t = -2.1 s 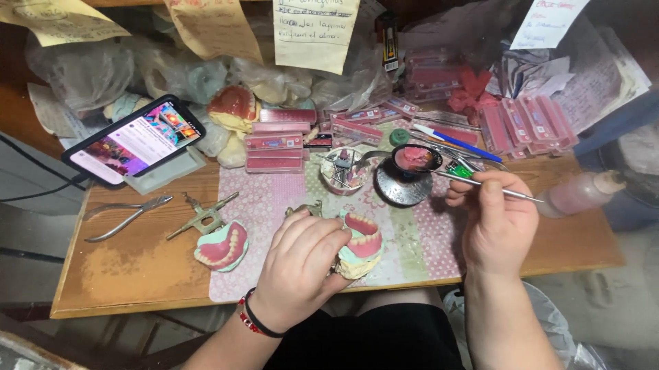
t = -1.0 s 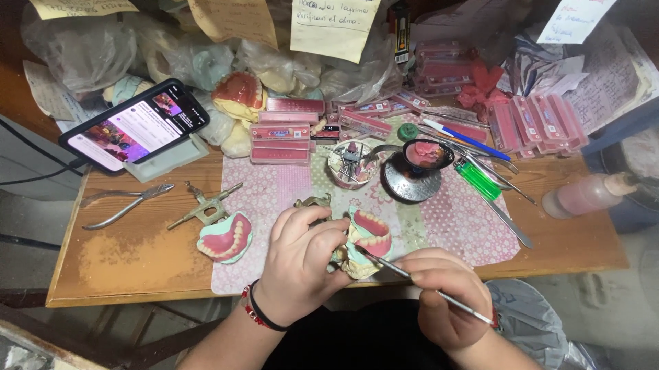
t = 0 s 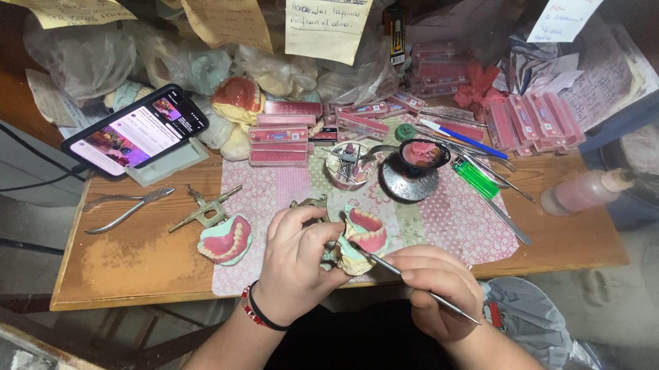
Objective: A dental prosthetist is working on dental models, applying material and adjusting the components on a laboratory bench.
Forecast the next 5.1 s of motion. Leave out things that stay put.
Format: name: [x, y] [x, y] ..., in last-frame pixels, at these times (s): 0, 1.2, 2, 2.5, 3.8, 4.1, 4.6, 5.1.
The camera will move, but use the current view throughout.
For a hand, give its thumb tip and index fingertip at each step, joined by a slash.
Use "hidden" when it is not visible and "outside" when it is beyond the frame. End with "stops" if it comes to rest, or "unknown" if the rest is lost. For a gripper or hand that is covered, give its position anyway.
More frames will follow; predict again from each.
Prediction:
denture model on hinged metal articulator frame: [354, 241] [352, 256] [372, 276] [357, 268] [338, 244] stops
metal wax spatula: [416, 283] [435, 241] [441, 273] [432, 262] [446, 254] [441, 269] [450, 292] [484, 182]
left hand: [341, 261]/[336, 228] [360, 286]/[324, 242] [360, 314]/[311, 224] [366, 328]/[335, 225] [350, 298]/[324, 208] [350, 301]/[323, 214] [346, 299]/[321, 210] [352, 293]/[322, 207]
right hand: [420, 299]/[405, 278] [456, 227]/[442, 234] [389, 334]/[435, 284] [377, 316]/[415, 297] [469, 260]/[441, 253] [456, 277]/[431, 267] [452, 295]/[429, 282] [494, 175]/[478, 174]

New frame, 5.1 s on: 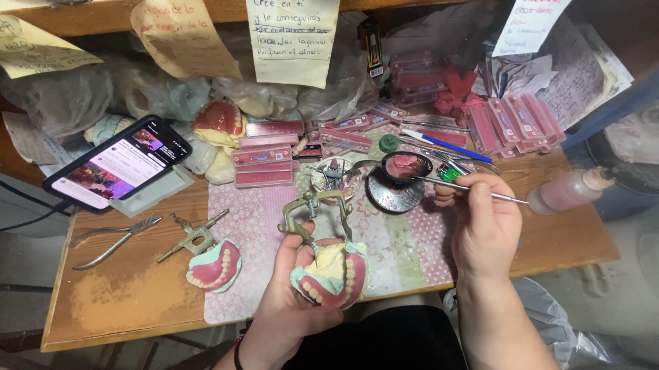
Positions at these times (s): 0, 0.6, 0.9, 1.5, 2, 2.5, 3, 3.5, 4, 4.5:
denture model on hinged metal articulator frame: [328, 262] [330, 264] [328, 264] [325, 264] [323, 261] [317, 251] [295, 250] [299, 252] [306, 242] [313, 218]
metal wax spatula: [471, 189] [437, 269] [428, 285] [421, 307] [465, 213] [446, 209] [465, 222] [452, 220] [476, 237] [474, 215]
round metal alcohol burner: [394, 189] [394, 189] [394, 189] [394, 189] [394, 189] [394, 189] [398, 194] [397, 209] [397, 219] [397, 219]
left hand: [344, 315]/[310, 226] [344, 319]/[312, 230] [342, 319]/[312, 230] [337, 316]/[309, 230] [336, 322]/[303, 227] [328, 312]/[292, 230] [315, 307]/[269, 232] [322, 312]/[269, 226] [329, 294]/[273, 214] [337, 263]/[277, 195]
right hand: [479, 182]/[464, 181] [448, 276]/[424, 266] [442, 293]/[419, 283] [431, 325]/[410, 303] [479, 204]/[460, 207] [460, 188]/[444, 203] [473, 200]/[460, 221] [463, 193]/[454, 217] [489, 215]/[473, 236] [496, 201]/[475, 208]

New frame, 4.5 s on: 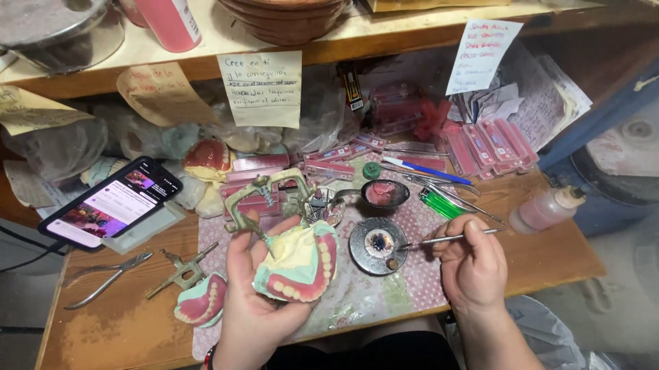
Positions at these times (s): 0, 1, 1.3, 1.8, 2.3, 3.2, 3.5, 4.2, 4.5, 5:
denture model on hinged metal articulator frame: [291, 249] [319, 265] [323, 278] [326, 285] [324, 287] [321, 291] [316, 287] [295, 290] [289, 290] [289, 290]
metal wax spatula: [451, 237] [448, 233] [418, 271] [396, 299] [385, 310] [408, 290] [462, 256] [470, 237] [477, 239] [480, 239]
left hand: [316, 292]/[256, 229] [332, 295]/[297, 235] [320, 312]/[309, 249] [317, 309]/[315, 255] [306, 312]/[314, 259] [304, 328]/[306, 260] [311, 330]/[293, 254] [305, 338]/[265, 274] [273, 355]/[239, 286] [89, 223]/[58, 200]
right hand: [471, 223]/[452, 231] [465, 222]/[446, 229] [413, 273]/[398, 267] [380, 300]/[372, 291] [371, 316]/[365, 304] [411, 297]/[397, 283] [458, 255]/[441, 247] [481, 239]/[472, 228] [490, 240]/[483, 230] [494, 241]/[487, 230]

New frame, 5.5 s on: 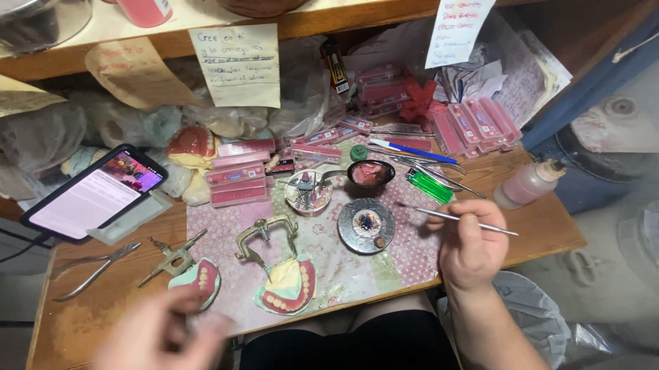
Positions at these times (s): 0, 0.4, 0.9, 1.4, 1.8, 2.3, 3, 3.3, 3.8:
denture model on hinged metal articulator frame: [283, 275] [283, 275] [291, 276] [286, 258] [299, 260] [307, 263] [303, 269] [298, 256] [305, 242]
metal wax spatula: [457, 218] [423, 223] [428, 220] [430, 189] [425, 214] [371, 286] [425, 251] [434, 187] [434, 201]
left hand: [227, 324]/[203, 285] [315, 324]/[225, 259] [316, 315]/[241, 242] [299, 291]/[252, 229] [295, 290]/[279, 229] [272, 274]/[299, 243] [315, 301]/[279, 236] [306, 290]/[282, 224] [315, 268]/[296, 213]
right hand: [465, 212]/[455, 209] [428, 219]/[414, 217] [437, 215]/[420, 215] [432, 183]/[421, 181] [437, 204]/[418, 209] [359, 289]/[350, 281] [411, 254]/[398, 243] [439, 179]/[426, 179] [436, 192]/[420, 194]

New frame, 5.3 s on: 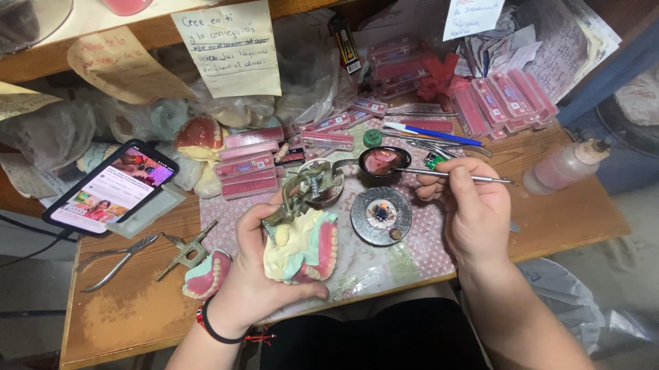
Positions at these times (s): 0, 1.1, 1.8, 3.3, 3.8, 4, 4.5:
metal wax spatula: [451, 175] [377, 277] [457, 177] [374, 271] [377, 268] [382, 263] [457, 175]
left hand: [323, 294]/[273, 211] [305, 288]/[293, 224] [293, 285]/[275, 209] [297, 292]/[282, 204] [290, 291]/[285, 205] [288, 292]/[286, 206] [281, 285]/[275, 199]
right hand: [457, 167]/[443, 168] [367, 283]/[358, 273] [462, 168]/[448, 168] [370, 280]/[355, 269] [375, 278]/[358, 264] [376, 273]/[361, 259] [462, 166]/[445, 167]

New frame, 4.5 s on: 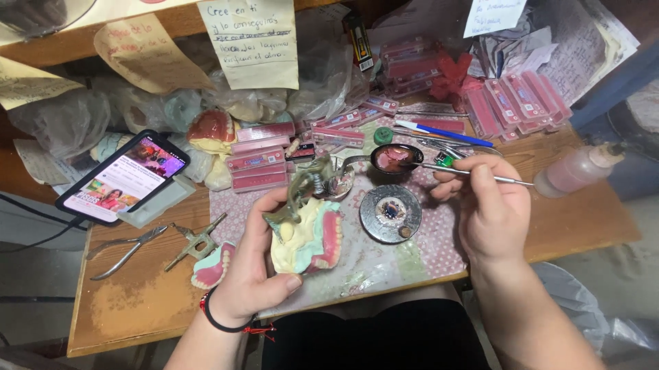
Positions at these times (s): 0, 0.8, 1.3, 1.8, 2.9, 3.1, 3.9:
denture model on hinged metal articulator frame: [306, 228] [313, 237] [315, 241] [310, 241] [318, 244] [313, 240] [320, 244]
metal wax spatula: [472, 174] [412, 246] [407, 250] [420, 254] [463, 172] [467, 176] [397, 234]
left hand: [296, 276]/[290, 192] [314, 289]/[296, 196] [322, 290]/[301, 201] [317, 294]/[290, 194] [326, 291]/[296, 199] [328, 285]/[290, 198] [332, 254]/[311, 214]
right hand: [477, 165]/[459, 165] [415, 244]/[398, 243] [407, 249]/[389, 247] [427, 255]/[406, 253] [470, 166]/[458, 164] [466, 165]/[452, 166] [391, 234]/[380, 229]

